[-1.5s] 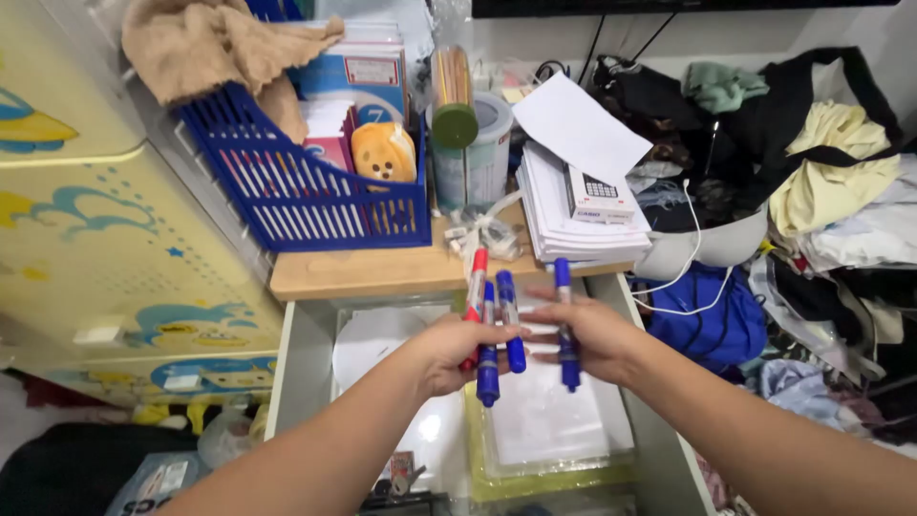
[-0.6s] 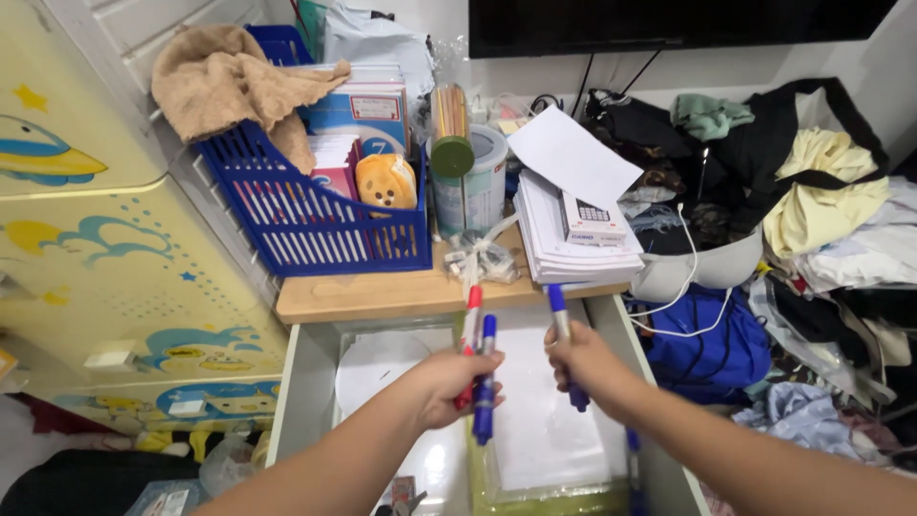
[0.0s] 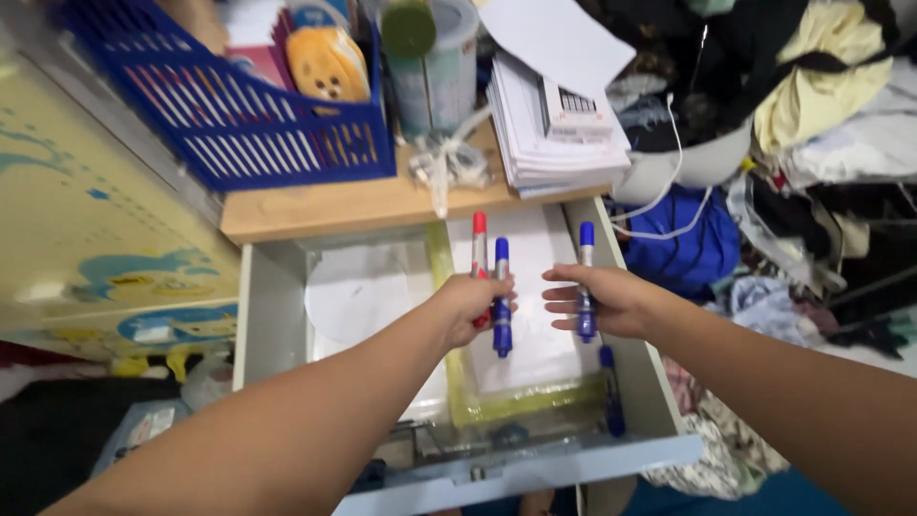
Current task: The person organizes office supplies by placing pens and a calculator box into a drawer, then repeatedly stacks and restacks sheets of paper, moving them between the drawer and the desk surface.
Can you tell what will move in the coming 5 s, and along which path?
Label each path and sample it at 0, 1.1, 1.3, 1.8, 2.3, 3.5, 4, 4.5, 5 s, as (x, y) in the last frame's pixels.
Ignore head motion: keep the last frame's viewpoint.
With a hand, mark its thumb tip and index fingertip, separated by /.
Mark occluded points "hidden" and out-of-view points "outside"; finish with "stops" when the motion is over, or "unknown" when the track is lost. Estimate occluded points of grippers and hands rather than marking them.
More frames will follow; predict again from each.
bunch of red and blue markers: (494, 287) (496, 321) (499, 317) (511, 284) (512, 251) (546, 268) (559, 285) (569, 334) (557, 429)
blue marker: (586, 282) (510, 324) (514, 322) (528, 289) (542, 267) (549, 278) (568, 296) (575, 341) hidden
blue marker: (612, 390) (627, 420) (609, 383) (566, 300) (562, 288) (568, 304) (586, 323) (584, 351) hidden
left hand: (511, 282)/(513, 282) (516, 322)/(509, 312) (518, 320)/(512, 309) (528, 285)/(527, 272) (536, 251)/(534, 243) (551, 257)/(557, 240) (527, 270)/(533, 274) (557, 395)/(535, 351) (517, 436)/(523, 415)
right hand: (559, 270)/(548, 281) (617, 378)/(611, 375) (606, 374)/(603, 363) (561, 234)/(554, 259) (538, 224)/(520, 234) (563, 217)/(547, 225) (573, 246)/(562, 251) (577, 306)/(557, 312) (613, 382)/(609, 380)

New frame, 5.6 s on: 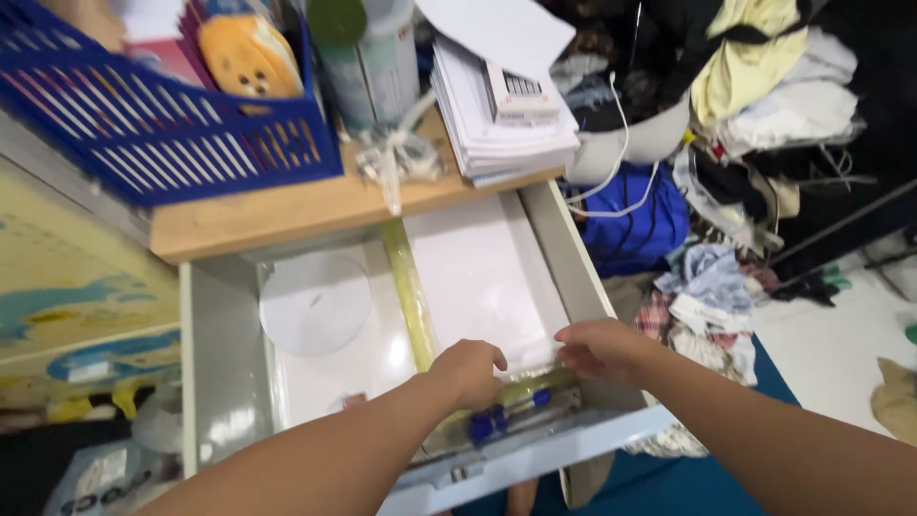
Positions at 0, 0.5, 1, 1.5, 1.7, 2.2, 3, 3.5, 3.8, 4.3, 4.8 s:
blank white sheet of paper: (497, 29) (497, 29) (497, 29) (508, 15) outside (503, 189) (478, 271) (531, 273) stops
Casio calculator box: (523, 90) (523, 90) (523, 90) (523, 90) (523, 90) (523, 90) (523, 90) (523, 90) (523, 90) (523, 47) (515, 35)
left hand: (498, 387)/(500, 372) (458, 300)/(461, 285) (434, 203)/(436, 195) (403, 211)/(409, 204) (423, 201)/(422, 199) (473, 211)/(474, 207) (445, 295)/(425, 281) (459, 314)/(450, 299) (465, 282)/(459, 269) (467, 222)/(463, 214) (481, 142)/(476, 157)
right hand: (563, 336)/(559, 342) (527, 269)/(520, 268) (534, 104)/(536, 101) (553, 32)/(555, 51) (571, 2)/(562, 9) (547, 252)/(539, 248) (544, 335)/(545, 326) (564, 322)/(560, 316) (556, 213)/(555, 208) (490, 93)/(555, 42) (536, 52)/(543, 30)

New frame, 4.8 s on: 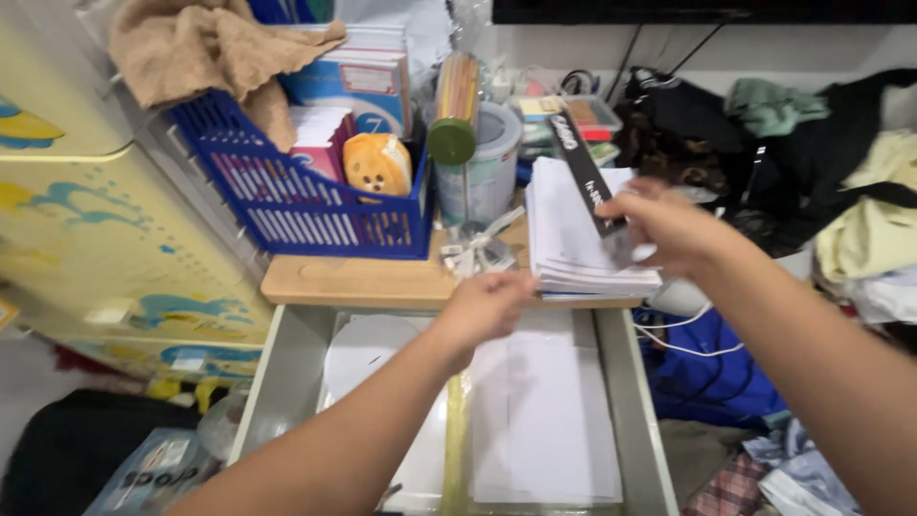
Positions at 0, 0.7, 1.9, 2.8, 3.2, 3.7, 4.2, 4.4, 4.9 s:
Casio calculator box: (595, 186) (596, 341) (539, 335) (462, 464) outside outside outside outside outside
left hand: (533, 283)/(531, 288) (563, 250)/(539, 223) (495, 241)/(496, 242) (403, 458)/(411, 432) outside/(476, 497) outside/(497, 505) outside/(511, 514) outside/(507, 503) (477, 479)/(478, 449)
right hand: (605, 211)/(622, 186) (604, 373)/(576, 339) (541, 344)/(536, 321) (510, 474)/(501, 442) outside/(572, 503) outside/(595, 512) outside/(581, 494) outside/(596, 505) (590, 456)/(580, 432)

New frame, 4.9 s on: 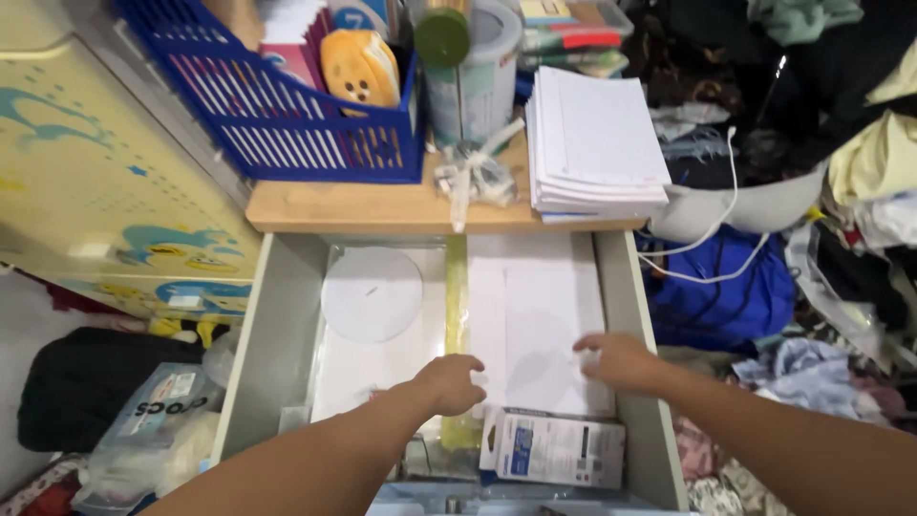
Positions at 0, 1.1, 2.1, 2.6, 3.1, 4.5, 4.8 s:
stack of lined paper: (598, 139) (598, 134) (600, 140) (606, 144) (618, 147) (613, 135) (606, 142)
left hand: (479, 393)/(479, 367) (569, 195)/(547, 170) (530, 165)/(528, 150) (555, 182)/(551, 182) (550, 174)/(551, 153) (580, 135)/(583, 134) (576, 170)/(547, 157)
right hand: (587, 369)/(578, 348) (635, 179)/(655, 175) (642, 172)/(649, 177) (652, 177)/(659, 177) (666, 182)/(671, 179) (652, 166)/(649, 159) (646, 166)/(646, 162)

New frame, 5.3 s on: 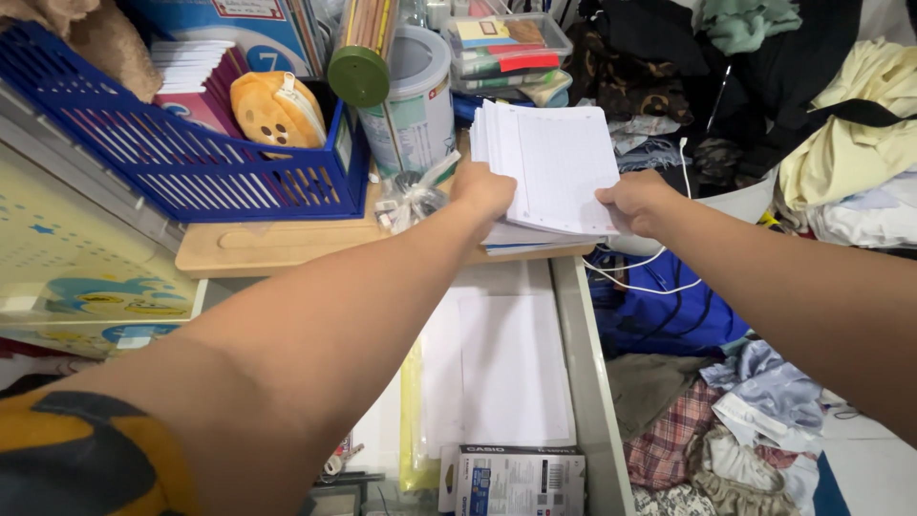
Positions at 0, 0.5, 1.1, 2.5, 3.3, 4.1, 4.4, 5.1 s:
stack of lined paper: (553, 169) (542, 165) (598, 29) (588, 161) (552, 166) (560, 169) (565, 166) (579, 166)
left hand: (508, 184)/(499, 173) (538, 191)/(520, 182) (525, 99)/(486, 42) (530, 151)/(516, 143) (531, 184)/(510, 184) (496, 179)/(493, 178) (508, 176)/(507, 160) (557, 152)/(548, 138)
right hand: (598, 191)/(598, 190) (584, 188)/(582, 186) (657, 22)/outside (615, 135)/(619, 132) (582, 155)/(596, 152) (594, 158)/(604, 154) stops

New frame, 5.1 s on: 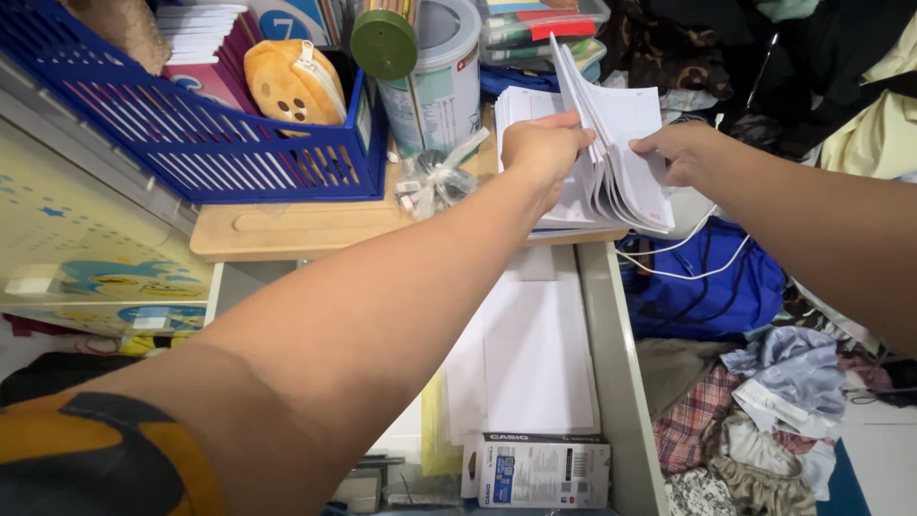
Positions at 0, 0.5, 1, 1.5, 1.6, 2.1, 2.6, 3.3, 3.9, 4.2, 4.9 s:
stack of lined paper: (609, 152) (592, 153) (610, 150) (590, 151) (585, 150) (577, 155) (586, 156) (581, 153) (591, 144) stops
left hand: (590, 137)/(580, 121) (527, 177)/(524, 170) (593, 134)/(566, 94) (541, 174)/(516, 174) (545, 180)/(511, 172) (514, 165)/(522, 162) (510, 151)/(513, 136) (537, 142)/(516, 128) (545, 158)/(514, 118) (543, 159)/(509, 123) (542, 139)/(525, 116)
right hand: (631, 145)/(629, 142) (628, 142)/(638, 141) (629, 143)/(627, 139) (622, 137)/(634, 137) (608, 138)/(621, 137) (515, 157)/(541, 129) (523, 154)/(558, 139) (533, 141)/(566, 102) (547, 130)/(555, 110) (559, 128)/(560, 104) (555, 131)/(557, 109)

